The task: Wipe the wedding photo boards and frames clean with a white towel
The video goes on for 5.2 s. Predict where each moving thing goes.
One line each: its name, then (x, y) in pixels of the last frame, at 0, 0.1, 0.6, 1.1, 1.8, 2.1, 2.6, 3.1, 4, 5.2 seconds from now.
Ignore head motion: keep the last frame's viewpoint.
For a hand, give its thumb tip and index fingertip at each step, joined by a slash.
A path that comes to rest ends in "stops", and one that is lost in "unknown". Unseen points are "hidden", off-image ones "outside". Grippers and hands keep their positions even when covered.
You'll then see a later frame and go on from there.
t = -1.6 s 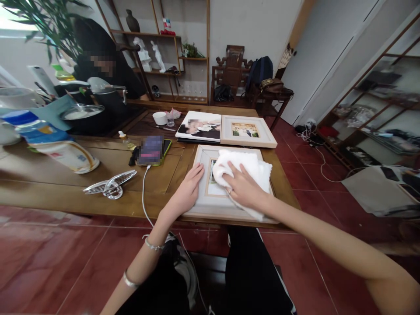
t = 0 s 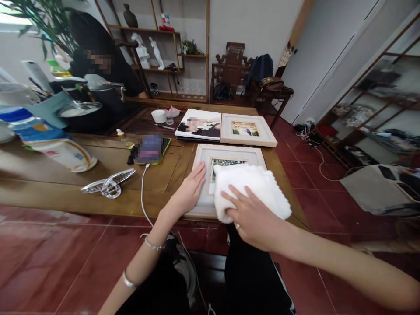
white towel: (252, 190) (266, 191) (243, 150) (255, 151) (274, 201) (257, 150) (263, 197) (253, 146) (251, 150) (243, 163)
left hand: (206, 178)/(209, 166) (207, 179)/(210, 168) (203, 180)/(210, 169) (198, 183)/(210, 168) stops
right hand: (238, 222)/(225, 214) (252, 221)/(240, 216) (236, 166)/(225, 159) (253, 164)/(239, 162) (269, 222)/(245, 210) (252, 167)/(240, 157) (267, 227)/(241, 217) (249, 163)/(239, 153) (246, 167)/(233, 157) (238, 182)/(222, 175)

